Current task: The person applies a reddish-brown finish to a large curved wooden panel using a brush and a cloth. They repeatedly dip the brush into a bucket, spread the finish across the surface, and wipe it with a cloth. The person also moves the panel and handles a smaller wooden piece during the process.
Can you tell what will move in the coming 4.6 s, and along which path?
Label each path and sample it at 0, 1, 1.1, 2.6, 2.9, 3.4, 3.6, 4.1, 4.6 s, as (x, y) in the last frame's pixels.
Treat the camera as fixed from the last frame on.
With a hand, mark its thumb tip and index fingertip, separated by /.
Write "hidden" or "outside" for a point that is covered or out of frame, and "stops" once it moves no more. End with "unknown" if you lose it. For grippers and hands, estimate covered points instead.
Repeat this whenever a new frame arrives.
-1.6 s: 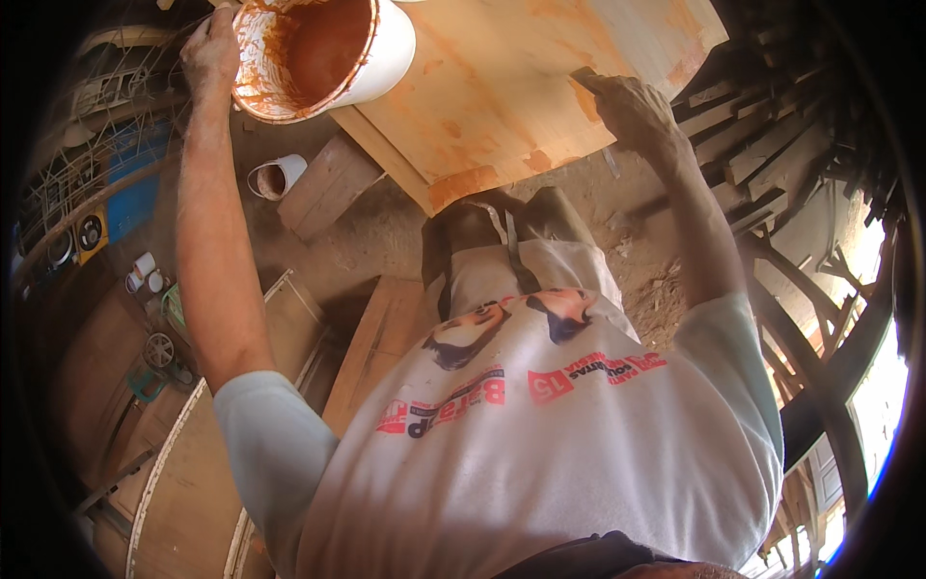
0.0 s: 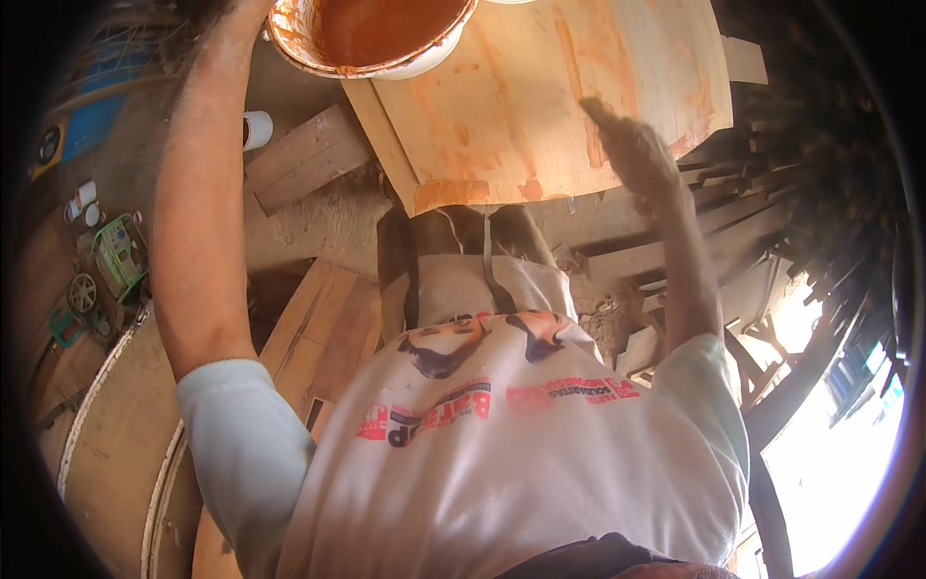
white plastic bucket: (373, 26) (355, 36) (355, 37) (373, 4) (381, 2) (345, 31) (331, 41) (330, 50) (318, 54)
putty knives: (595, 111) (598, 179) (601, 174) (583, 205) (600, 196) (689, 111) (701, 70) (702, 46) (638, 81)
right hand: (606, 120)/(588, 91) (612, 186)/(596, 159) (615, 184)/(599, 156) (584, 223)/(578, 195) (597, 216)/(593, 187) (700, 123)/(688, 122) (714, 75)/(710, 86) (708, 46)/(713, 58) (652, 99)/(641, 95)

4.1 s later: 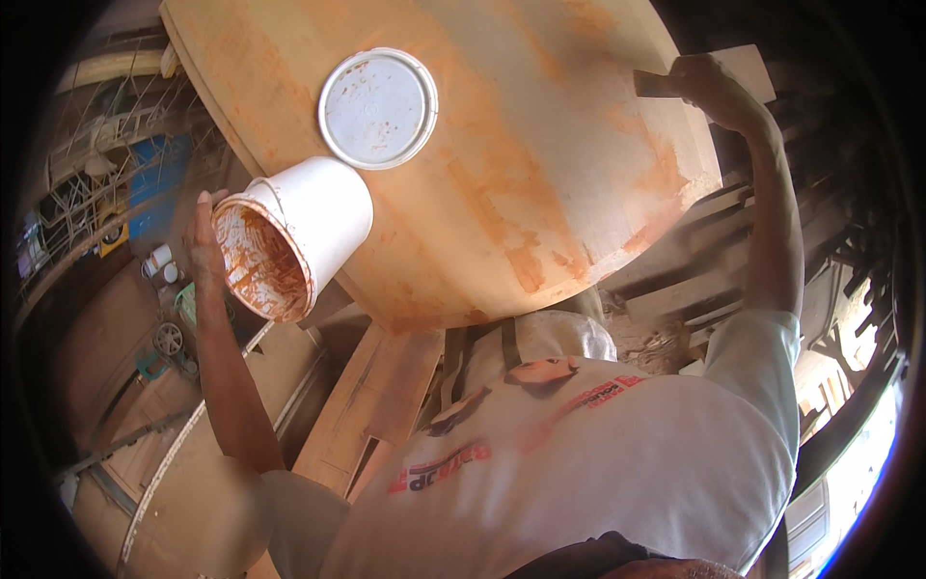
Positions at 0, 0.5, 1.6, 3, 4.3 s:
white plastic bucket: (291, 236) (288, 233) (310, 185) (289, 227) (333, 213)
round white bucket lid: (378, 109) (378, 109) (378, 109) (329, 189) (290, 240)
putty knives: (655, 84) (564, 179) (527, 229) (454, 145) (402, 234)
left hand: (199, 193)/(224, 191) (199, 194)/(221, 191) (212, 188)/(249, 169) (214, 223)/(248, 199) (275, 141)/(278, 113)
right hand: (660, 84)/(676, 92) (579, 201)/(576, 189) (515, 257)/(529, 233) (433, 149)/(444, 143) (371, 212)/(387, 219)

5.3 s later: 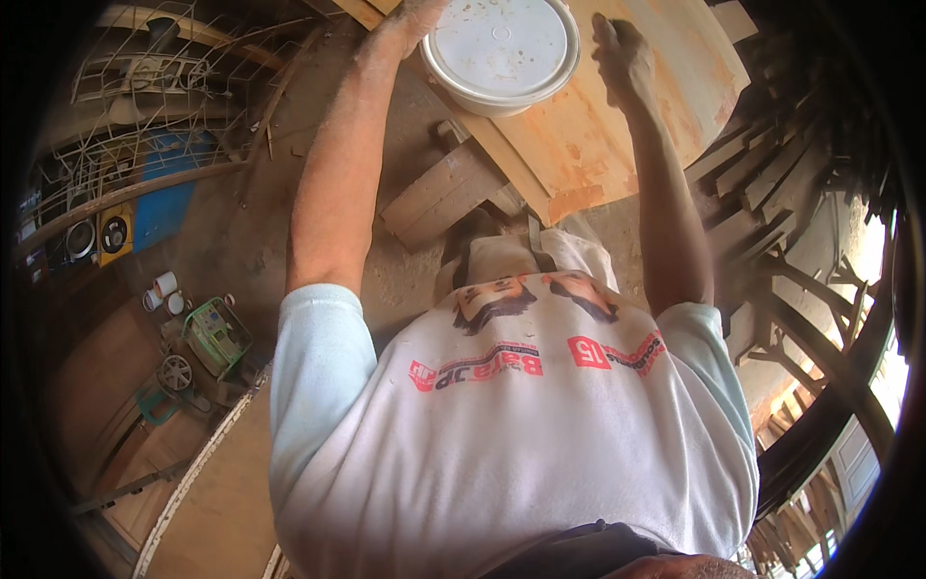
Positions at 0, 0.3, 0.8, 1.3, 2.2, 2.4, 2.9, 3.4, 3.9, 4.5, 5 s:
white plastic bucket: (499, 69) (501, 77) (438, 107) (314, 253) (296, 251) (302, 215) (367, 129) (394, 128) (402, 128) (411, 128) (411, 128)
round white bucket lid: (499, 41) (500, 53) (416, 95) (291, 252) (281, 251) (288, 211) (367, 126) (395, 126) (402, 127) (410, 128) (410, 128)
putty knives: (609, 29) (658, 184) (607, 208) (598, 210) (527, 220) (534, 259) (491, 226) (509, 264) (542, 264) (504, 197) (483, 163)
left hand: outside outside (283, 20)/(338, 35) (210, 252)/(246, 254) (235, 241)/(253, 250) (252, 189)/(269, 203) (363, 129)/(362, 140) (394, 132)/(388, 140) (382, 143)/(378, 144) (333, 168)/(332, 173) (324, 166)/(323, 170)
right hand: (599, 21)/(601, 40) (648, 194)/(635, 196) (609, 224)/(601, 214) (594, 221)/(593, 203) (521, 245)/(528, 226) (531, 265)/(540, 249) (478, 241)/(496, 227) (494, 272)/(516, 263) (516, 273)/(543, 268) (493, 208)/(515, 189) (466, 179)/(490, 160)

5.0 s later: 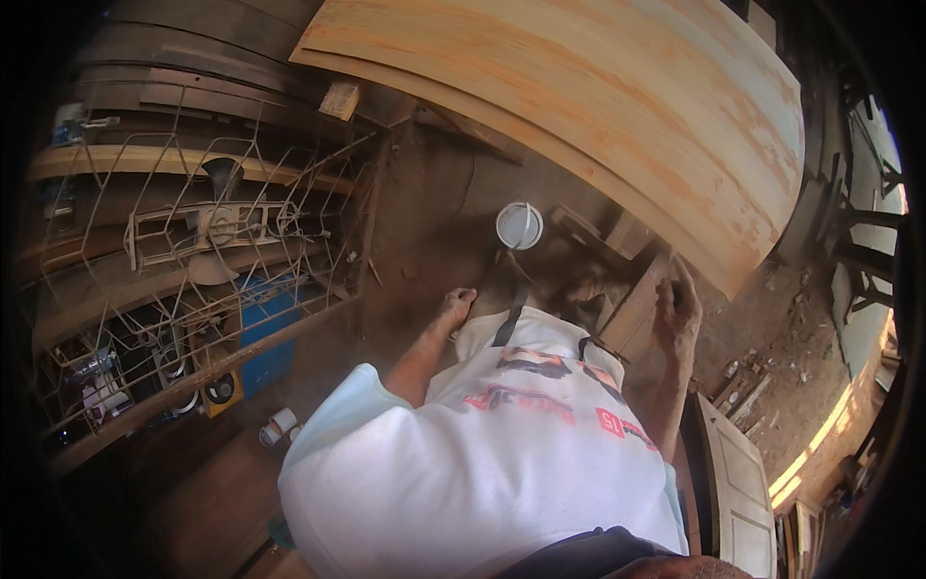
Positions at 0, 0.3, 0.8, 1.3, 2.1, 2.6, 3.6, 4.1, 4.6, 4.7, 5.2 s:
putty knives: (673, 263) (608, 228) (534, 176) (509, 154) (478, 114) (574, 163) (483, 69) (528, 64) (610, 274) (607, 277) (614, 236)
large wooden panel: (600, 94) (600, 94) (600, 94) (600, 94) (600, 94) (600, 94) (600, 94) (600, 94) (600, 94) (600, 94) (581, 73)
left hand: (473, 289)/(468, 291) (446, 265)/(444, 269) (432, 285)/(422, 288) (394, 188)/(401, 194) (344, 107)/(354, 109) (338, 103)/(352, 107) (346, 112)/(364, 124) (353, 117)/(372, 123) (383, 172)/(386, 174) (396, 163)/(402, 170) (398, 77)/(427, 79)
right hand: (666, 283)/(675, 258) (606, 256)/(615, 230) (540, 201)/(541, 175) (504, 176)/(516, 155) (470, 135)/(489, 114) (565, 171)/(583, 151) (477, 76)/(488, 63) (514, 65)/(532, 62) (640, 256)/(632, 257) (634, 259)/(625, 257) (644, 228)/(637, 225)

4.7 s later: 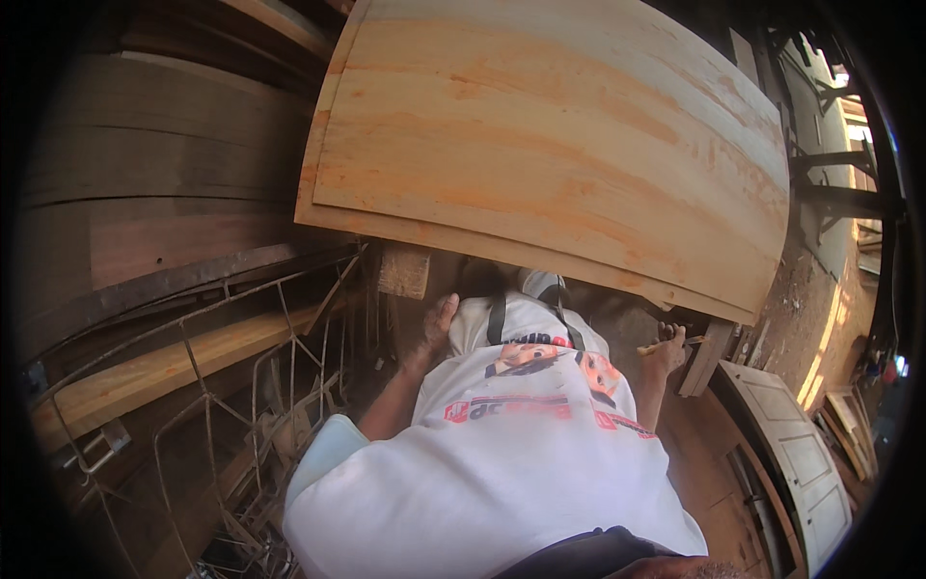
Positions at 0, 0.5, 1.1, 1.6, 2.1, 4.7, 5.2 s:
putty knives: (666, 345) (657, 304) (660, 314) (649, 366) (683, 402) hidden hidden
large wooden panel: (550, 152) (591, 139) (595, 152) (596, 193) (621, 227) (723, 21) outside
left hand: (454, 302)/(454, 300) (457, 225)/(473, 210) (455, 216)/(465, 205) (430, 283)/(439, 265) (393, 313)/(405, 277) (533, 22)/(555, 25) (535, 11)/outside
right hand: (684, 326)/(674, 323) (681, 294)/(671, 288) (677, 299)/(669, 299) (666, 349)/(662, 343) (705, 388)/(695, 382) unknown

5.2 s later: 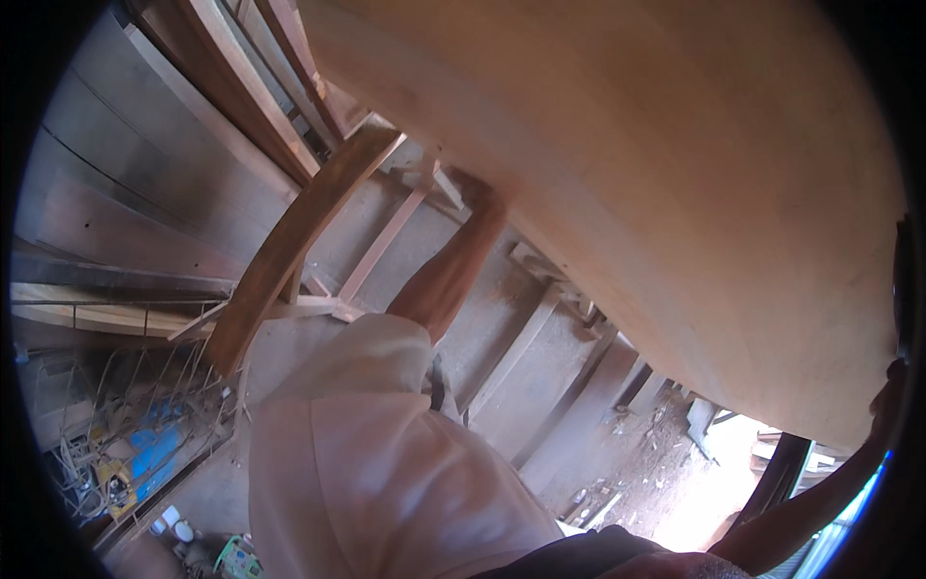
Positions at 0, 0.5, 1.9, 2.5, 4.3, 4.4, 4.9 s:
white plastic bucket: hidden hidden hidden hidden (411, 422) (411, 422) (400, 390)
round white bucket lid: hidden hidden hidden hidden (411, 422) (411, 422) (397, 391)
putty knives: hidden hidden (640, 249) (629, 434) (396, 482) (393, 482) (391, 498)
large wooden panel: (666, 166) (621, 181) (429, 313) (446, 379) stops
left hand: (449, 157)/(469, 142) (387, 219)/(408, 204) (294, 368)/(306, 379) (321, 350)/(331, 339) (391, 407)/(387, 401) (394, 413)/(388, 406) (403, 387)/(396, 392)

